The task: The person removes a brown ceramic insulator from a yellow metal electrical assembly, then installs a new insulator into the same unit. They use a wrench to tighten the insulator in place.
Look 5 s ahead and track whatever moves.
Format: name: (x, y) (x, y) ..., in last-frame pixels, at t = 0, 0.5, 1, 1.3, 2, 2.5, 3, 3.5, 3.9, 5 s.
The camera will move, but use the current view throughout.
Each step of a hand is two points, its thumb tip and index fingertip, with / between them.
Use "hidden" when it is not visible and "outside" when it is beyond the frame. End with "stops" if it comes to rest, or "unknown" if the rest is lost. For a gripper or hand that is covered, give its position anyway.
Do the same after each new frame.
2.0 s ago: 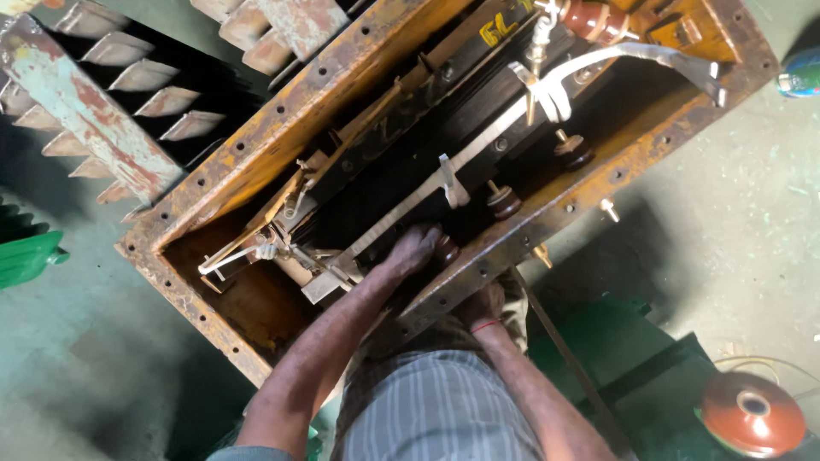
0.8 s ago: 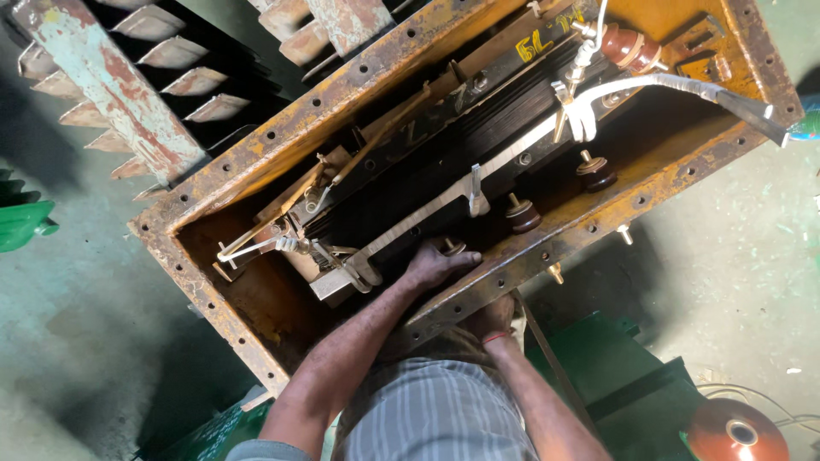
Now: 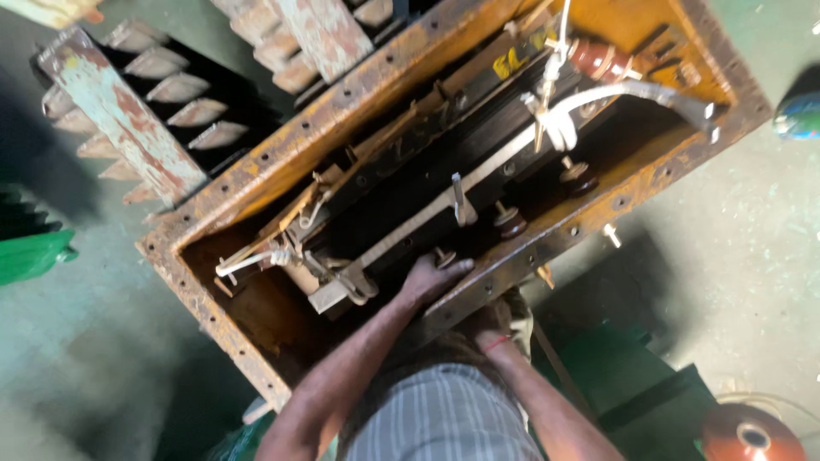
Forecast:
brown ceramic insulator with brass stud: (447, 262) (446, 263) (448, 263) (448, 262) (451, 263) (459, 251) (451, 253) (444, 244) (442, 245) (449, 241)
left hand: (467, 264)/(452, 258) (467, 263)/(456, 248) (460, 267)/(448, 270) (460, 267)/(451, 265) (465, 264)/(452, 263) (476, 249)/(464, 243) (455, 249)/(452, 247) (456, 244)/(448, 243) (452, 249)/(439, 242) (433, 238)/(430, 223)
right hand: (454, 300)/(464, 277) (466, 302)/(466, 282) (453, 298)/(462, 276) (459, 287)/(458, 273) (457, 307)/(459, 291) (472, 269)/(469, 259) (451, 289)/(457, 281) (467, 273)/(462, 265) (553, 298)/(539, 291) (489, 300)/(506, 268)

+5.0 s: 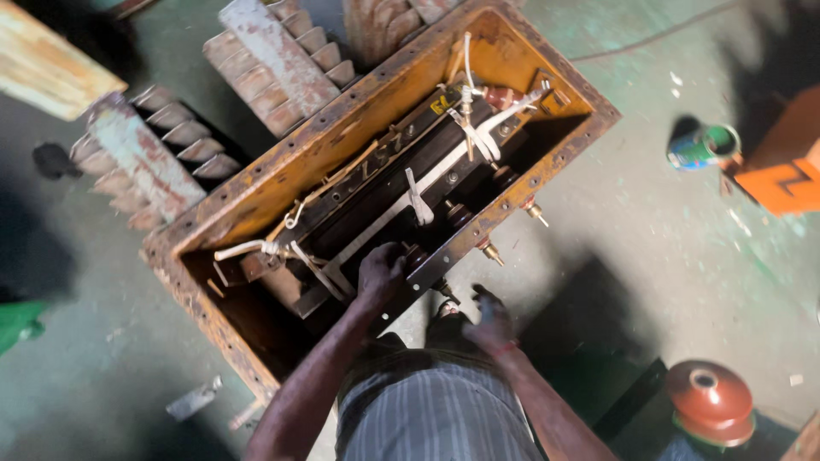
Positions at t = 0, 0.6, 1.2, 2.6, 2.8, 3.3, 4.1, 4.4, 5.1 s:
brown ceramic insulator with brass stud: (500, 97) (500, 97) (500, 97) (500, 97) (500, 97) (500, 97) (514, 65) (498, 108) (423, 306)
brown ceramic insulator with brass stud: (416, 260) (415, 254) (414, 274) (435, 250) (427, 251) (421, 249) (424, 239) stops
left hand: (402, 258)/(398, 246) (404, 249)/(407, 246) (405, 269)/(403, 273) (434, 268)/(424, 246) (433, 266)/(425, 246) (426, 250)/(423, 250) (378, 363)/(365, 364) (364, 329)/(353, 326) (404, 249)/(416, 249)
right hand: (462, 319)/(474, 287) (424, 282)/(427, 281) (421, 328)/(416, 321) (432, 266)/(432, 257) (437, 262)/(431, 251) (582, 146)/(577, 145) (511, 87)/(508, 63) (601, 69)/(611, 54) (449, 399)/(455, 307)

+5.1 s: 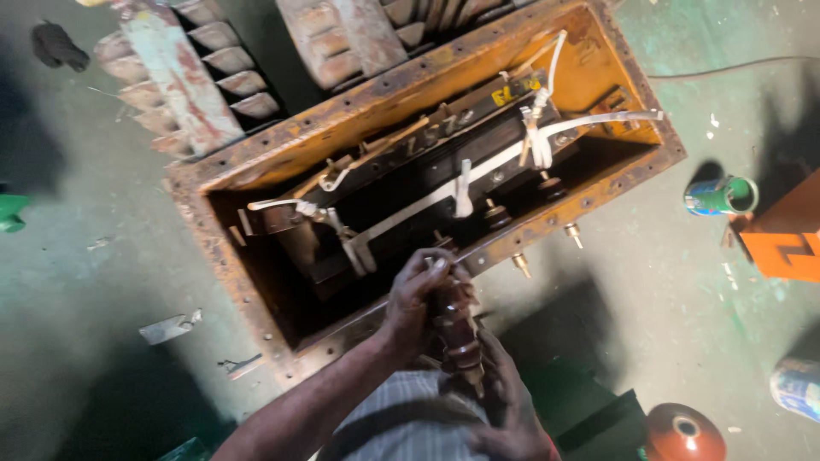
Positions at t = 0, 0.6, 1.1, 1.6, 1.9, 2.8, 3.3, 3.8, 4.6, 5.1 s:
brown ceramic insulator with brass stud: (457, 327) (478, 399) (501, 416) (479, 403) (491, 346) (520, 330) outside outside (471, 349) (513, 385)
left hand: (441, 259)/(451, 260) (469, 335)/(496, 332) (488, 363)/(480, 348) (480, 415)/(497, 401) (445, 345)/(453, 310) (395, 351)/(443, 308) (490, 412)/(545, 401) (498, 414)/(546, 379) (445, 356)/(465, 291) (477, 396)/(496, 329)
right hand: (461, 423)/(479, 329) (492, 375)/(436, 383) (460, 422)/(462, 396) (441, 405)/(435, 383) (463, 350)/(474, 318) (493, 347)/(506, 326) (551, 444)/(567, 402) (617, 399)/(565, 356) (596, 414)/(594, 319) (645, 416)/(611, 353)

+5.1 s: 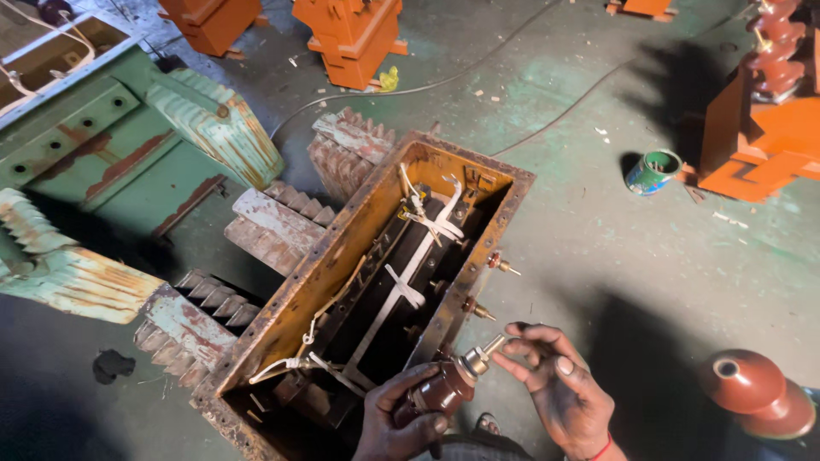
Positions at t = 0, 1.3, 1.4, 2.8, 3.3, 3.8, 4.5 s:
brown ceramic insulator with brass stud: (439, 391) (486, 421) (483, 419) hidden (473, 349) (484, 354) (482, 431)
left hand: (442, 424)/(436, 367) (456, 391)/(488, 390) (452, 388)/(479, 387) (420, 350)/(419, 330) (457, 356)/(440, 328) (473, 379)/(461, 354) (480, 420)/(482, 409)
right hand: (566, 363)/(526, 334) outside/(486, 441) (494, 460)/(482, 449) unknown

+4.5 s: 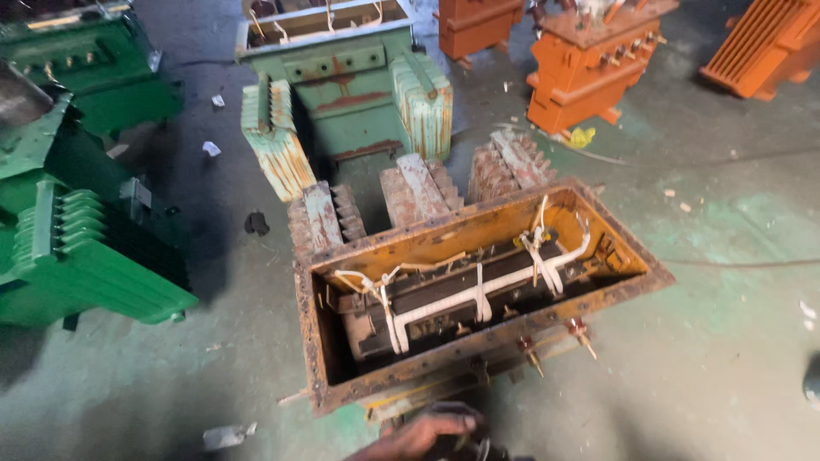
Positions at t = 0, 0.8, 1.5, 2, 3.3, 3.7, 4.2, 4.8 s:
brown ceramic insulator with brass stud: (469, 448) outside outside outside (425, 420) (432, 418) (438, 424) (415, 368)
small brown insulator cap with washer: hidden outside outside outside (348, 400) (346, 385) (341, 386) (370, 353)
left hand: (474, 431)/(482, 431) (448, 450)/(455, 451) outside/(475, 458) outside (350, 391)/(358, 385) (354, 380)/(357, 371) (357, 383)/(357, 375) (385, 348)/(375, 341)
right hand: (490, 455)/(489, 424) outside outside outside (417, 422)/(430, 403) (421, 436)/(428, 419) (427, 443)/(434, 440) (440, 363)/(444, 349)

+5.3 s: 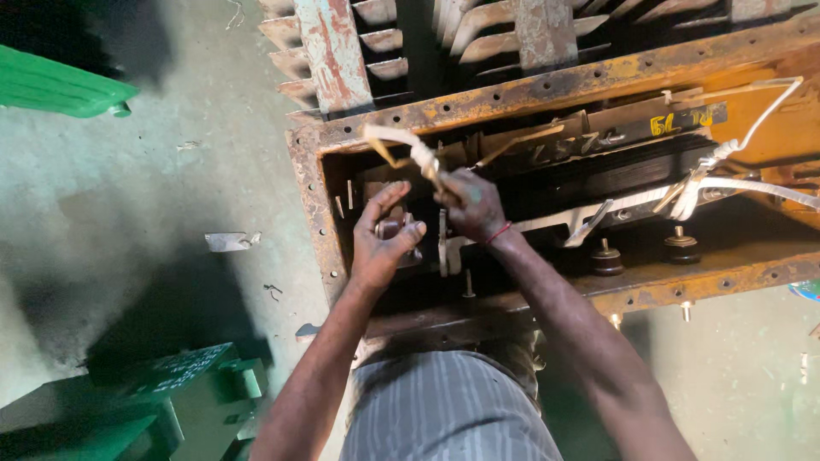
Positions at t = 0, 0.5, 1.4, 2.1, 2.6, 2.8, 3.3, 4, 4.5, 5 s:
small brown insulator cap with washer: (395, 229) (428, 230) hidden hidden hidden hidden (456, 258) (419, 270) (397, 270) (411, 277)
white wrapped lead wire with terminal: (423, 156) (429, 168) (423, 178) stops
left hand: (423, 227)/(403, 187) (456, 230)/(430, 215) (461, 258)/(457, 246) (468, 251)/(460, 238) (467, 241)/(467, 215) (470, 236)/(464, 210) (454, 236)/(459, 239) (410, 248)/(426, 252) (376, 251)/(395, 250) (392, 252)/(408, 258)
right hand: (439, 192)/(436, 176) (461, 191)/(462, 175) (487, 247)/(483, 228) (484, 250)/(485, 222) (480, 239)/(483, 206) (481, 231)/(488, 198) (457, 284)/(460, 235) (478, 253)/(479, 243) (483, 286)/(474, 279) (482, 296)/(473, 290)

